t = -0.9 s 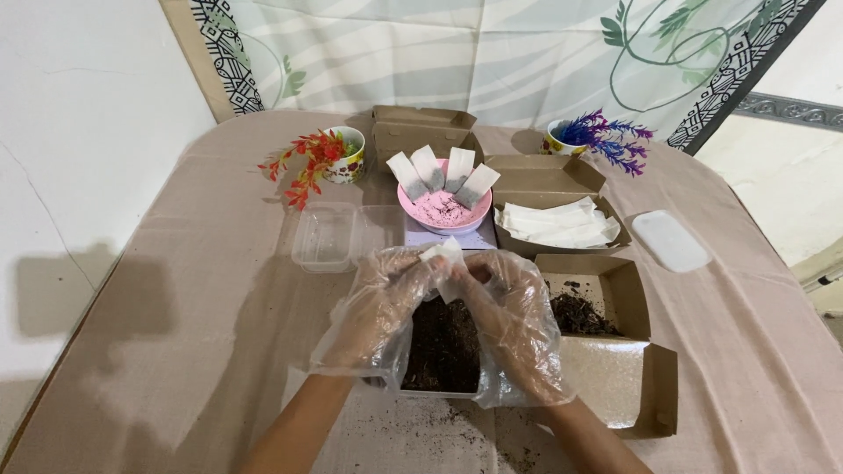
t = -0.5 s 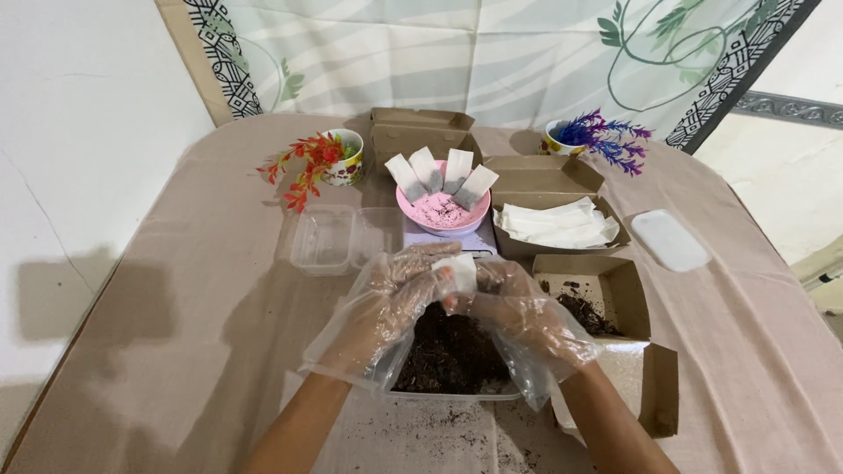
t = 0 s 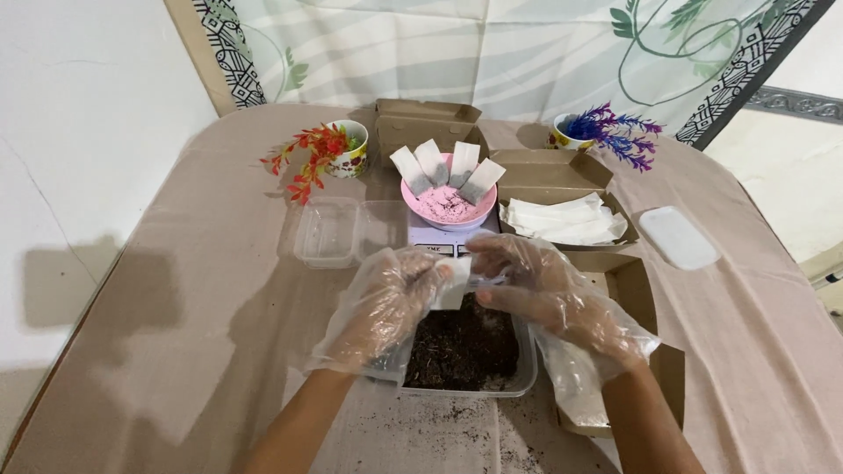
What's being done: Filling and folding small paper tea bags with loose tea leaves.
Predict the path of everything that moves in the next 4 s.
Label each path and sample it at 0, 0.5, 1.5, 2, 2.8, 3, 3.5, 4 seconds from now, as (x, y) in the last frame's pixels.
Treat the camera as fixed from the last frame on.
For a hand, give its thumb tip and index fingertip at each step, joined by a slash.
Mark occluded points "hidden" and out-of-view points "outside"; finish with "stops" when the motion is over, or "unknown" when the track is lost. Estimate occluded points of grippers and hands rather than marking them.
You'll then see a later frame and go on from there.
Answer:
small white paper tea bag: (452, 280) (459, 282) (458, 262) (459, 267) (467, 266) (465, 265) (466, 264) (462, 258)
left hand: (459, 263)/(444, 287) (466, 291)/(442, 311) (456, 268)/(458, 259) (459, 267)/(454, 254) (473, 274)/(460, 260) (467, 271)/(461, 262) (460, 275)/(466, 268) (460, 274)/(455, 261)
right hand: (464, 296)/(464, 262) (459, 279)/(468, 279) (468, 275)/(468, 273) (467, 273)/(464, 268) (467, 264)/(467, 266) (468, 262)/(467, 263) (472, 264)/(469, 264) (457, 272)/(462, 257)

